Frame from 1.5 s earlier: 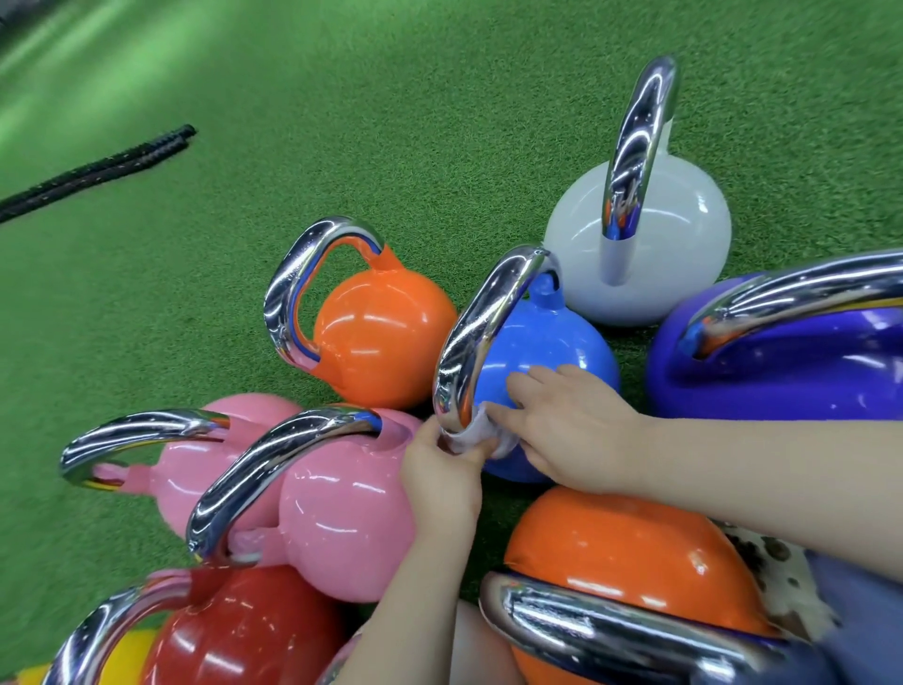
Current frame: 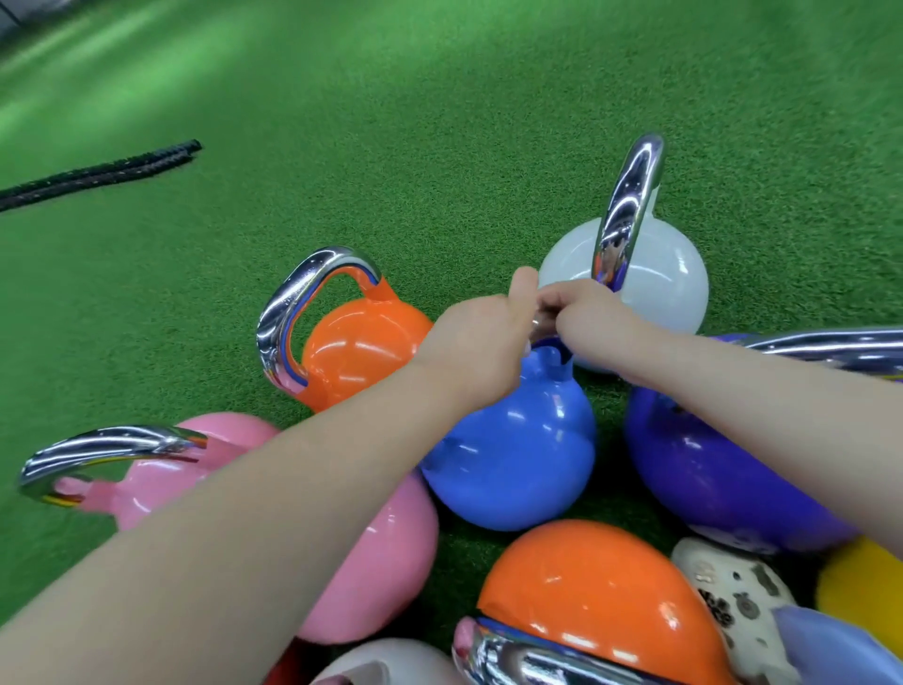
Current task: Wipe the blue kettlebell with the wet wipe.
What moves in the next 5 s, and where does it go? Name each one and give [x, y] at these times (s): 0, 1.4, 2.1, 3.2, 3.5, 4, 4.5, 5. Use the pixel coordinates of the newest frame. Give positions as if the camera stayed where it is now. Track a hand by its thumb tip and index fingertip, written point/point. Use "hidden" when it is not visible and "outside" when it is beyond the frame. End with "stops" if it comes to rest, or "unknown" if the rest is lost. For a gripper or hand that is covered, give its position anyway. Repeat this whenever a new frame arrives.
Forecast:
white wet wipe: hidden [464, 382] [532, 370] [487, 370] [440, 362] [541, 370] [560, 378] [562, 410]
blue kettlebell: [508, 424] [486, 440] [492, 435] stops
left hand: [513, 330]/[527, 279] [387, 377]/[398, 359] [481, 471]/[485, 406] [503, 463]/[497, 396] [503, 476]/[495, 400] [503, 471]/[501, 396] stops
right hand: [552, 332]/[526, 338] [401, 337]/[444, 358] [445, 342]/[497, 376] [447, 317]/[483, 353] [416, 328]/[464, 350] [496, 311]/[521, 366] [549, 318]/[543, 353] [577, 380]/[562, 361]

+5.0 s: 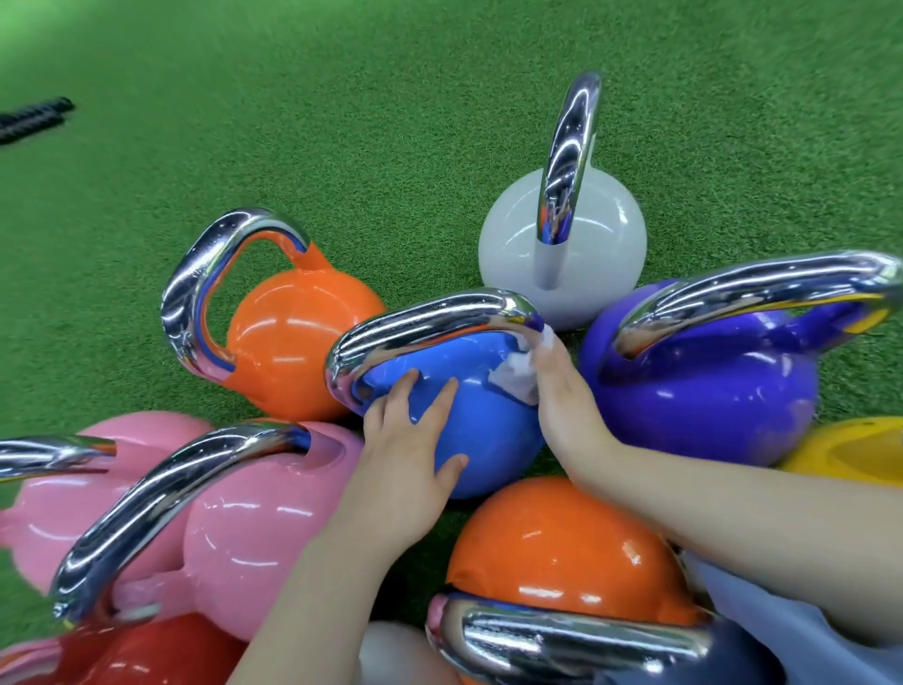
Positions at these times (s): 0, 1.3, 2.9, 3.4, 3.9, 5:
white wet wipe: [519, 370] [522, 369] [475, 276] hidden hidden [352, 386]
left hand: [465, 442]/[456, 361] [541, 425]/[531, 360] [518, 311]/[534, 250] unknown
right hand: [532, 338]/[515, 320] [512, 375]/[522, 338] [503, 327]/[484, 277] unknown

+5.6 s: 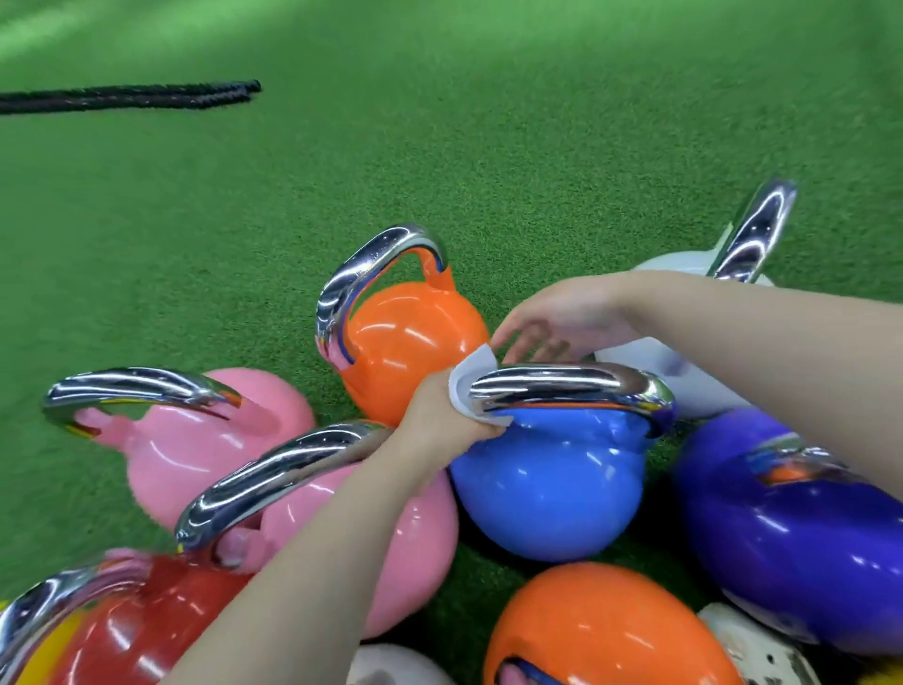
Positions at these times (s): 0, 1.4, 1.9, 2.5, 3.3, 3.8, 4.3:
white wet wipe: [473, 386] [488, 379] [530, 385] [522, 398] [663, 427] [645, 418] [627, 409]
left hand: [508, 424]/[501, 401] [516, 427]/[515, 396] [579, 447]/[528, 377] [511, 384]/[504, 411] [675, 408]/[603, 402] unknown
right hand: [503, 336]/[492, 357] [496, 319]/[511, 367] [496, 311]/[505, 331] [482, 377]/[503, 402] [657, 429]/[664, 405] unknown

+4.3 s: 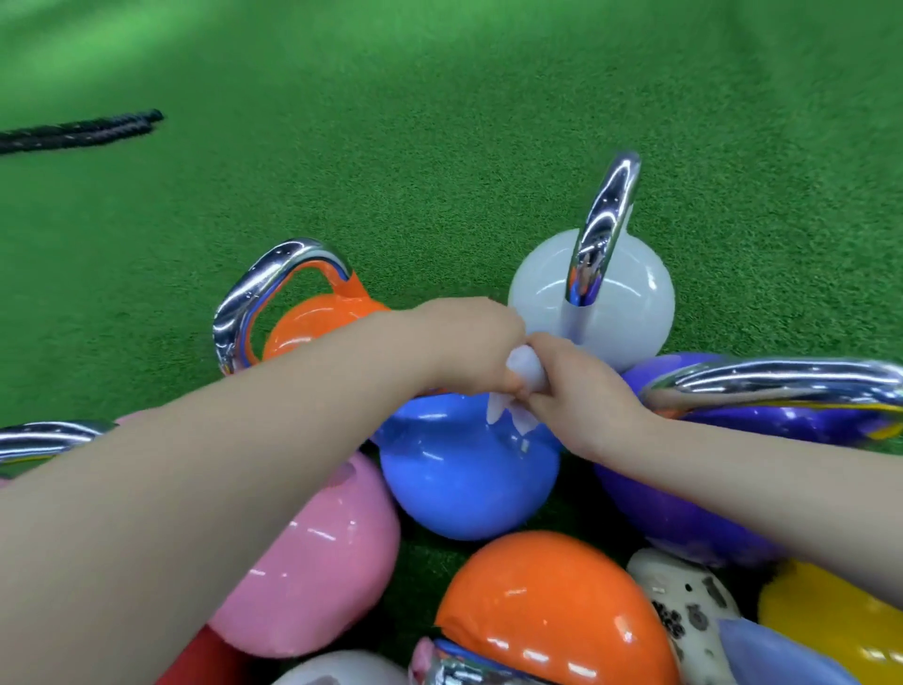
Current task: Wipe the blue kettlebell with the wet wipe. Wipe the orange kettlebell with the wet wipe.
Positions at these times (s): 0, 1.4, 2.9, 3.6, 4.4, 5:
white wet wipe: [519, 384] [149, 286] [278, 283] [252, 382] [238, 365] [263, 395]
left hand: [525, 384]/[502, 377] [111, 276]/[157, 268] [292, 278]/[257, 279] [284, 372]/[289, 361] [215, 311]/[271, 324] [225, 354]/[279, 370]
right hand: [518, 389]/[515, 364] [219, 262]/[185, 240] [329, 215]/[321, 251] [256, 371]/[236, 374] [282, 368]/[253, 359] [262, 396]/[241, 376]

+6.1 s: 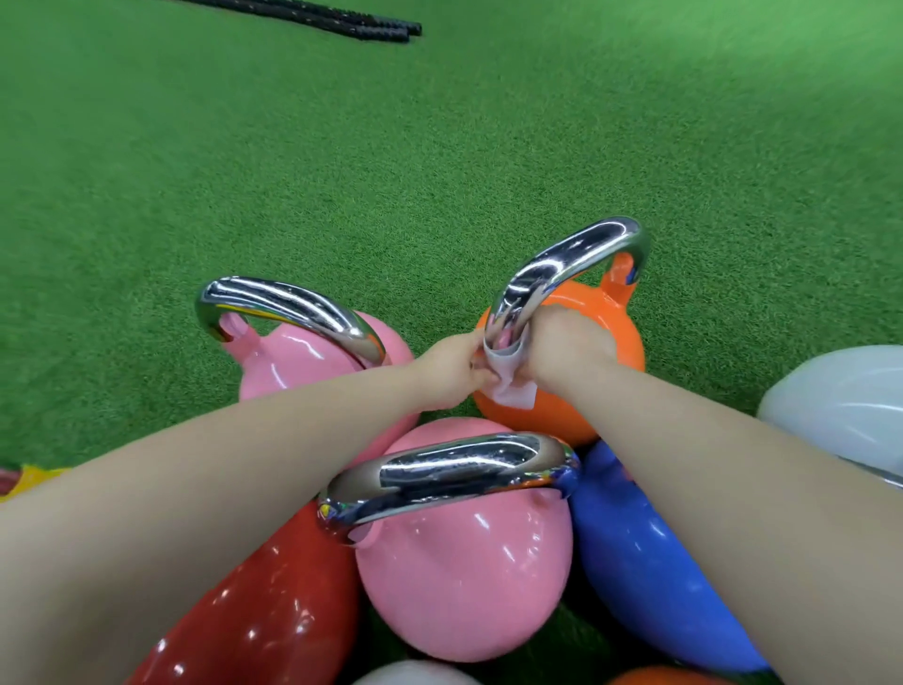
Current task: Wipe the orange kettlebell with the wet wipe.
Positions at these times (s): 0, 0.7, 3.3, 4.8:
white wet wipe: [508, 373] [505, 379] [631, 246] [486, 263]
small orange kettlebell: [567, 339] [567, 339] [582, 353] [549, 355]
left hand: [492, 379]/[504, 342] [482, 385]/[488, 353] [592, 235]/[592, 230] [512, 269]/[511, 260]
right hand: [519, 354]/[525, 335] [529, 359]/[530, 349] [691, 287]/[659, 225] [657, 298]/[632, 299]

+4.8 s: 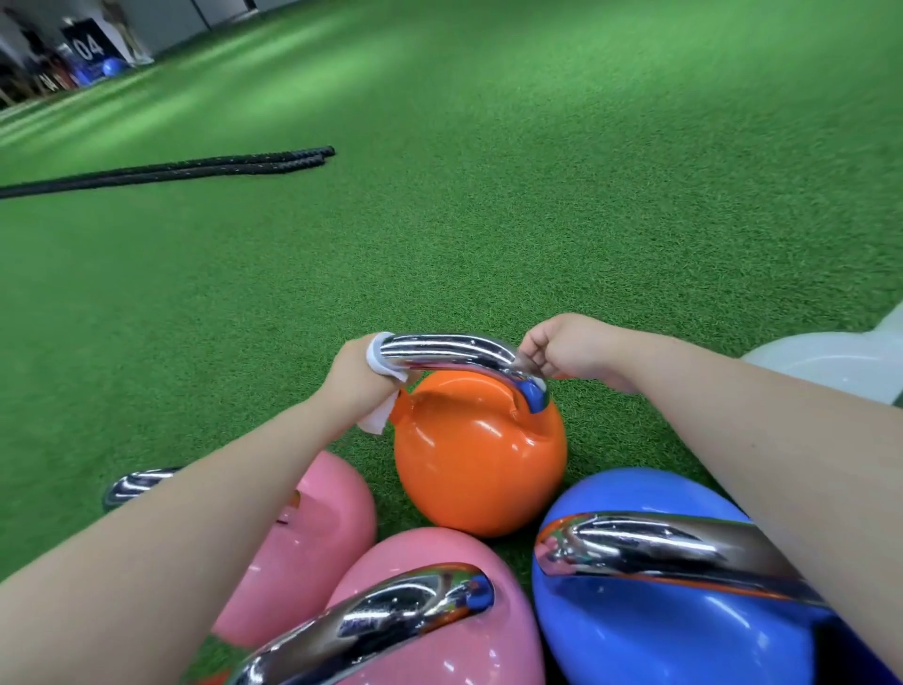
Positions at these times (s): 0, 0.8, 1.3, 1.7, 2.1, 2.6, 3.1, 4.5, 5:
white wet wipe: [382, 376] [466, 357] [383, 367] [421, 370] [474, 374] [388, 351] [476, 367] [469, 361] [525, 392]
left hand: [411, 372]/[403, 367] [468, 352]/[456, 346] [393, 424]/[356, 384] [450, 450]/[435, 378] [463, 462]/[446, 387] [471, 465]/[458, 392] [478, 465]/[466, 392] [486, 440]/[480, 388] [486, 447]/[482, 396]
right hand: [540, 366]/[514, 377] [448, 297]/[411, 265] [370, 353]/[390, 345] [351, 360]/[402, 361] [434, 329]/[472, 369] [371, 385]/[410, 361] [427, 304]/[465, 347] [441, 307]/[468, 366] [519, 352]/[534, 398]

